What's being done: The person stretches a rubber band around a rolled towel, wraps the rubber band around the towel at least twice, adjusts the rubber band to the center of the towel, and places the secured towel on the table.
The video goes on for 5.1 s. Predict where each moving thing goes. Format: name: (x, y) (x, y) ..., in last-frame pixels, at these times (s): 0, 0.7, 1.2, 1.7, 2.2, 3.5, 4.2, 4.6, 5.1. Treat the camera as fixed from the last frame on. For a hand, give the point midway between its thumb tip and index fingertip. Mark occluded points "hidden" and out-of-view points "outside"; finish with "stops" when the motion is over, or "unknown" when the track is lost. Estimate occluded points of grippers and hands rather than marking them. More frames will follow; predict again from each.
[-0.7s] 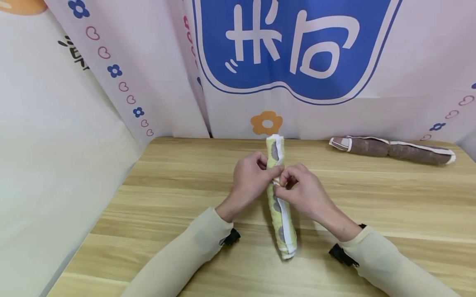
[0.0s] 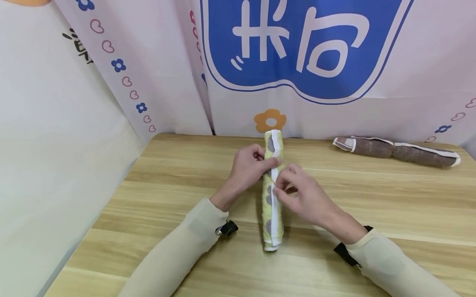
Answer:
rolled yellow towel with gray spots: (272, 190) (278, 177) (277, 174) (277, 185) (274, 188) (279, 180) (280, 181) (282, 170) (293, 158)
thin rubber band: (273, 183) (278, 165) (274, 161) (274, 172) (275, 176) (278, 172) (283, 177) (281, 167) (294, 159)
left hand: (267, 160) (270, 153) (267, 151) (271, 158) (270, 160) (272, 160) (272, 157) (269, 149) (265, 144)
right hand: (270, 191) (273, 171) (272, 170) (274, 179) (274, 193) (276, 176) (281, 179) (279, 166) (290, 162)

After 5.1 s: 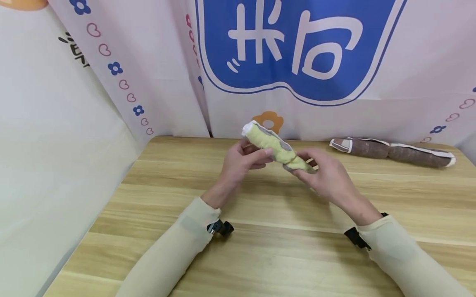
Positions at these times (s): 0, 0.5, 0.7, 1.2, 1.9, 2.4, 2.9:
rolled yellow towel with gray spots: (289, 160) (292, 161) (295, 161) (296, 164) (304, 164) (324, 161) (354, 159)
thin rubber band: (291, 161) (297, 163) (299, 163) (300, 165) (307, 164) (328, 161) (358, 159)
left hand: (261, 146) (255, 151) (254, 157) (259, 162) (261, 162) (257, 156) (254, 149)
right hand: (287, 164) (294, 164) (296, 164) (298, 164) (305, 164) (326, 161) (355, 158)

